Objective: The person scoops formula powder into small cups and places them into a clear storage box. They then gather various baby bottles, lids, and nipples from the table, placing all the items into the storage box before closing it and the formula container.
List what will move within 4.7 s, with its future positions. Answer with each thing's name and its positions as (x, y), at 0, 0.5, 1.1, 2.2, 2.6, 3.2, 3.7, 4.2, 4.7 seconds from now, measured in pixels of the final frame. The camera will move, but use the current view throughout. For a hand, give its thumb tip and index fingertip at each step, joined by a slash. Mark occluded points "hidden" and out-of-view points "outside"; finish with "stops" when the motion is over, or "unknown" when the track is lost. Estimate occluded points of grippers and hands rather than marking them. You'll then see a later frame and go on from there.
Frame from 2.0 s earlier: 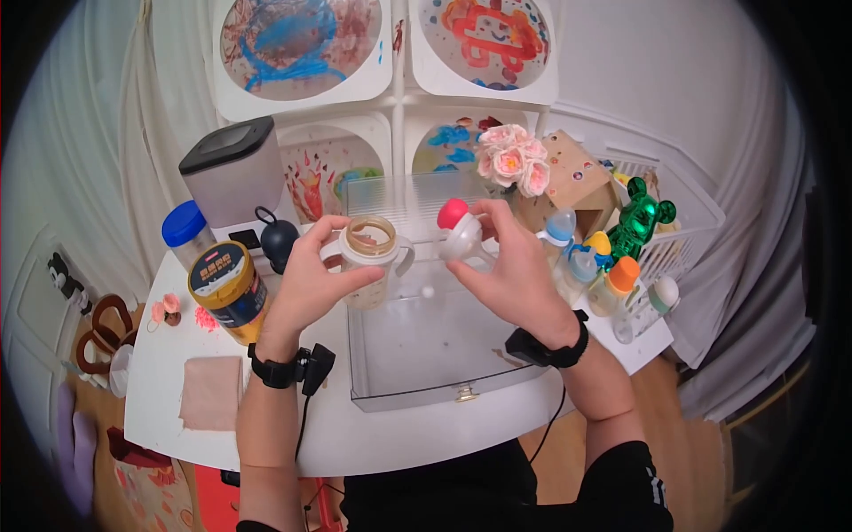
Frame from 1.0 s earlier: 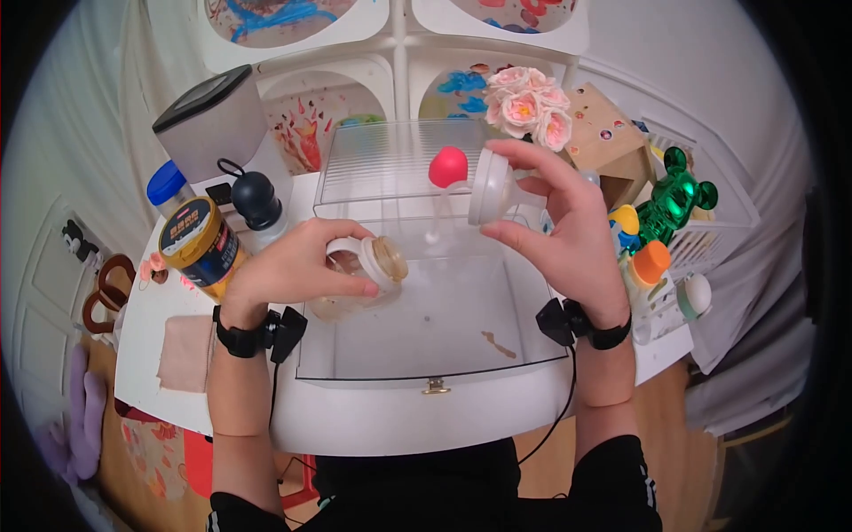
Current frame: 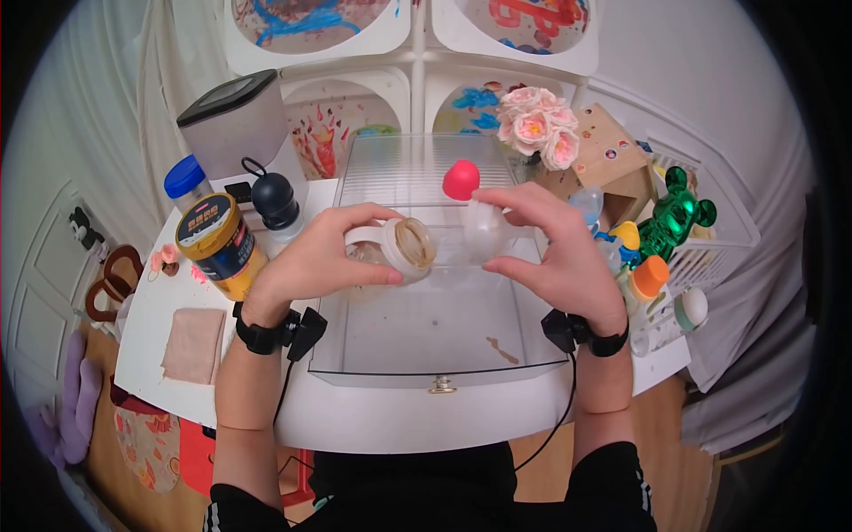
clear baby bottle with white handles: (379, 257) (443, 232) (437, 232) (437, 238) (446, 230) (430, 208) (436, 218) (442, 222) (437, 217)
white bottle collar with nipple: (483, 231) (503, 232) (494, 230) (495, 238) (502, 227) (504, 216) (510, 224) stops
left hand: (399, 284)/(403, 226) (473, 270)/(475, 206) (457, 270)/(464, 201) (459, 282)/(470, 211) (466, 276)/(477, 189) (425, 206)/(423, 181) (432, 243)/(418, 180) (430, 260)/(434, 184) (430, 246)/(430, 189)
right hand: (491, 267)/(480, 194) (512, 257)/(501, 193) (496, 248)/(498, 210) (485, 276)/(491, 209) (495, 261)/(503, 201) (492, 250)/(507, 185) (495, 259)/(501, 195) (496, 257)/(505, 199) (494, 258)/(508, 192)

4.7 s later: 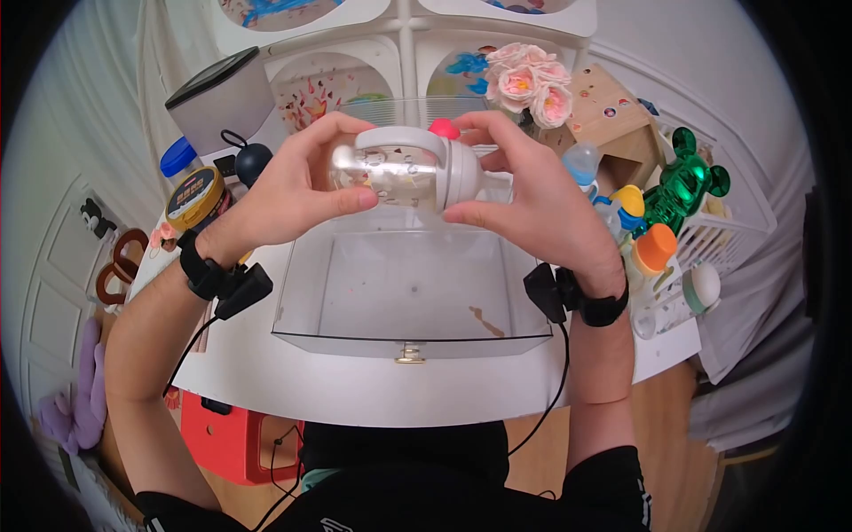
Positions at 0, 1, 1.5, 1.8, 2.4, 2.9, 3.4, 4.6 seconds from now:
clear baby bottle with white handles: (387, 169) (562, 212) (590, 295) stops
white bottle collar with nipple: (465, 173) (603, 192) (620, 276) (613, 275) (607, 278) stops
red bottle cap: (443, 130) (443, 130) (443, 130) (443, 130) (443, 130) (474, 112) (650, 191) (621, 273)
left hand: (374, 198)/(378, 139) (305, 239)/(336, 191) stops
right hand: (447, 210)/(461, 136) (605, 229)/(641, 153) (611, 296)/(638, 246) (601, 300)/(632, 252) (466, 148)/(469, 106) (468, 132)/(469, 100) (642, 218)/(646, 180) (616, 296)/(620, 260)

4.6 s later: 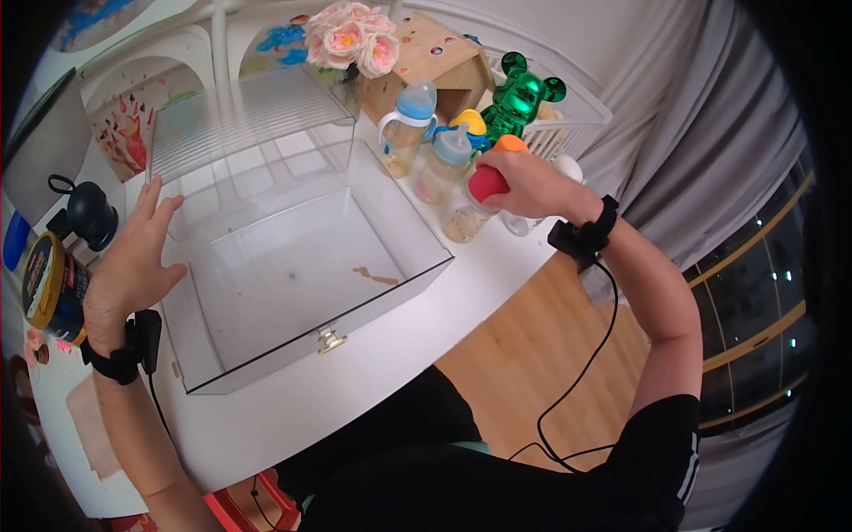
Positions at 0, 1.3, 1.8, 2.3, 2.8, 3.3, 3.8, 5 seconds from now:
clear storage box drawer with gold knob: hidden (278, 279) (269, 266) (269, 259) (267, 254) (259, 221) (255, 196) (243, 168)
left hand: (171, 276)/(175, 201) (158, 233)/(154, 183) (154, 217)/(152, 185) (155, 220)/(153, 184) (156, 225)/(153, 184) (175, 210)/(153, 183) (189, 252)/(152, 181) (174, 207)/(171, 193)
right hand: (492, 205)/(483, 174) (346, 329)/(357, 312) (337, 303)/(349, 291) (333, 298)/(347, 284) (331, 291)/(344, 275) (309, 251)/(321, 232) (301, 213)/(289, 129) (299, 172)/(296, 151)

